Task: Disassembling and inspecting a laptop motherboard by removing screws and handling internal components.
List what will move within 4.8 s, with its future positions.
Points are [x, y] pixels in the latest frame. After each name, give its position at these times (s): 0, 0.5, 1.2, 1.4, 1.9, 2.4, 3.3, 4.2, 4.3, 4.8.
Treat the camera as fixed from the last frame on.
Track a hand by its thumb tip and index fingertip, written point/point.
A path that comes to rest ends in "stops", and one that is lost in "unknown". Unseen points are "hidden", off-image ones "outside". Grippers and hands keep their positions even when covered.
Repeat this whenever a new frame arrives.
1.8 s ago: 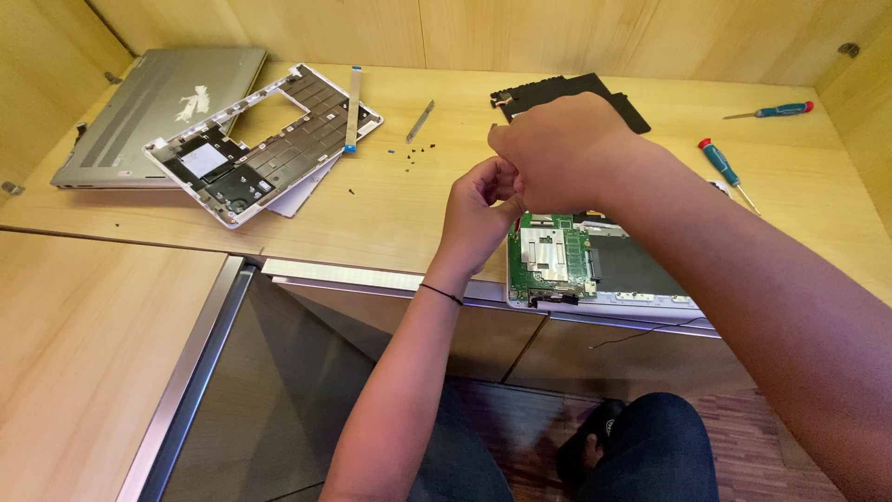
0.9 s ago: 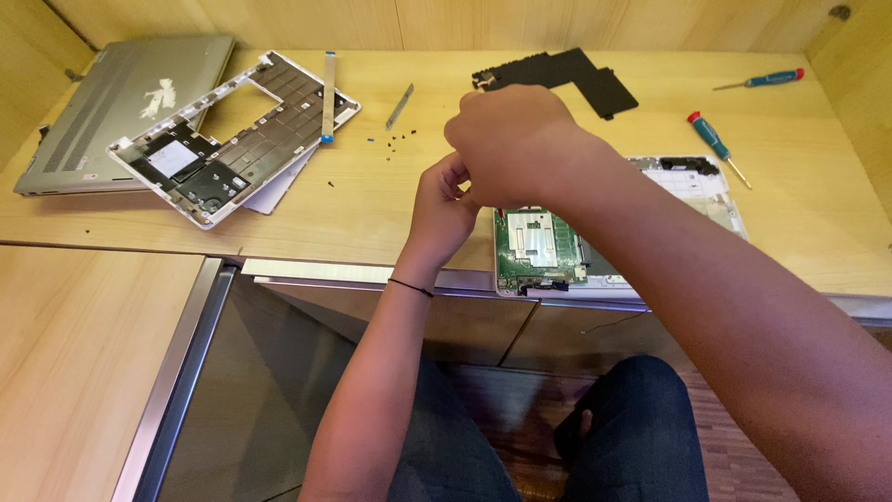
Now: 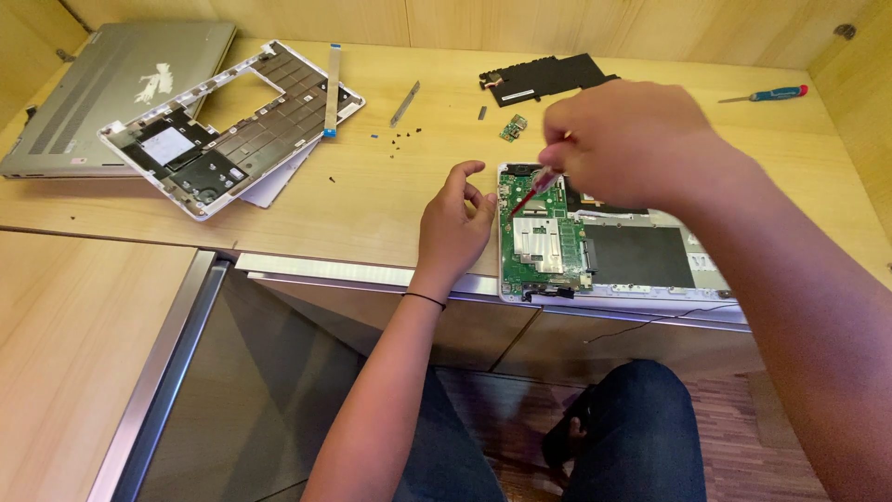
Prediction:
red screwdriver with clear handle: [544, 181] [785, 151] [762, 196] [777, 193] [783, 190] [790, 187] [778, 227] [803, 244] [813, 240] [826, 246]
left hand: [492, 194]/[485, 169] [507, 219]/[511, 173] [503, 226]/[506, 191] [504, 226]/[506, 194] [502, 224]/[507, 206] [487, 241]/[503, 236] [491, 248]/[501, 237] [494, 246]/[504, 233] [495, 247]/[502, 234] [496, 245]/[500, 213]
right hand: [557, 143]/[570, 155] [808, 182]/[800, 190] [792, 216]/[789, 201] [806, 215]/[804, 200] [817, 208]/[813, 197] [825, 206]/[820, 197] [854, 217]/[830, 227] outside/[857, 235] outside/[868, 237] outside/[885, 243]

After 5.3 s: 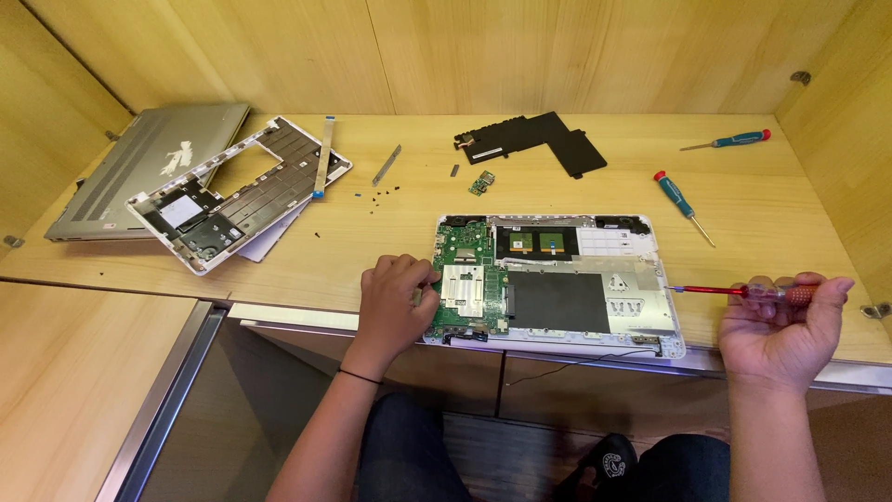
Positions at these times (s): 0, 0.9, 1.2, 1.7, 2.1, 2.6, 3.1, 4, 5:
red screwdriver with clear handle: [750, 291] [748, 289] [745, 288] [806, 233] [776, 241] [772, 239] [770, 239] [789, 219] [773, 222]
small green circuit board: [481, 183] [481, 183] [481, 183] [481, 183] [492, 180] [514, 180] [505, 281] [422, 265] [411, 257]
left hand: [426, 293]/[433, 288] [423, 286]/[442, 280] [421, 286]/[431, 287] [423, 274]/[437, 272] [493, 191]/[476, 182] [518, 189]/[509, 187] [507, 289]/[505, 272] [427, 273]/[426, 258] [410, 266]/[407, 243]
right hand: [846, 276]/[807, 288] [841, 273]/[802, 286] [835, 269]/[795, 281] [836, 253]/[857, 258] [819, 253]/[834, 258] [814, 247]/[823, 254] [813, 247]/[821, 254] [788, 262]/[780, 233] [774, 261]/[759, 241]

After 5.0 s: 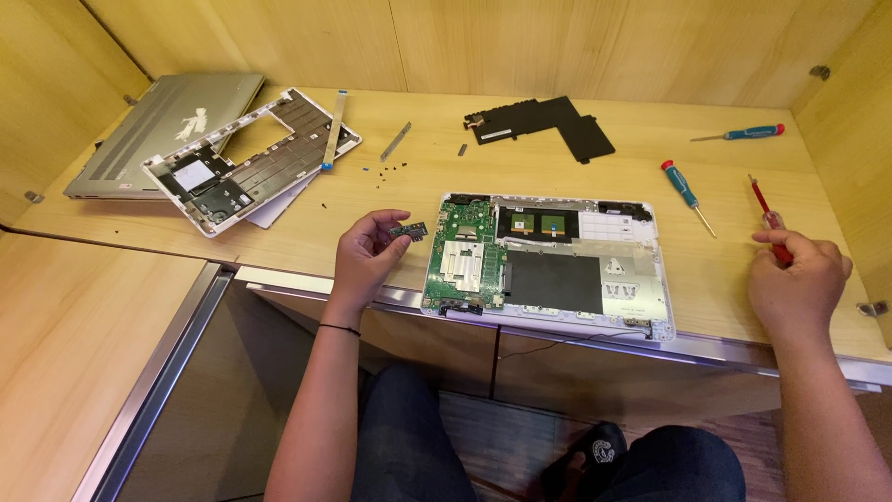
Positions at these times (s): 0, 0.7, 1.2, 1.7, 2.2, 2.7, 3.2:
red screwdriver with clear handle: [771, 220] [749, 215] [753, 214] [758, 216] stops
small green circuit board: [408, 231] [520, 257] [393, 216] [402, 230] [393, 230] [392, 225] [400, 242]
left hand: [406, 241]/[405, 217] [520, 265]/[523, 262] [389, 215]/[388, 205] [400, 228]/[395, 214] [388, 226]/[382, 217] [387, 228]/[382, 218] [402, 245]/[404, 240]
right hand: [769, 259]/[756, 238] [749, 255]/[739, 236] [758, 254]/[750, 234] stops

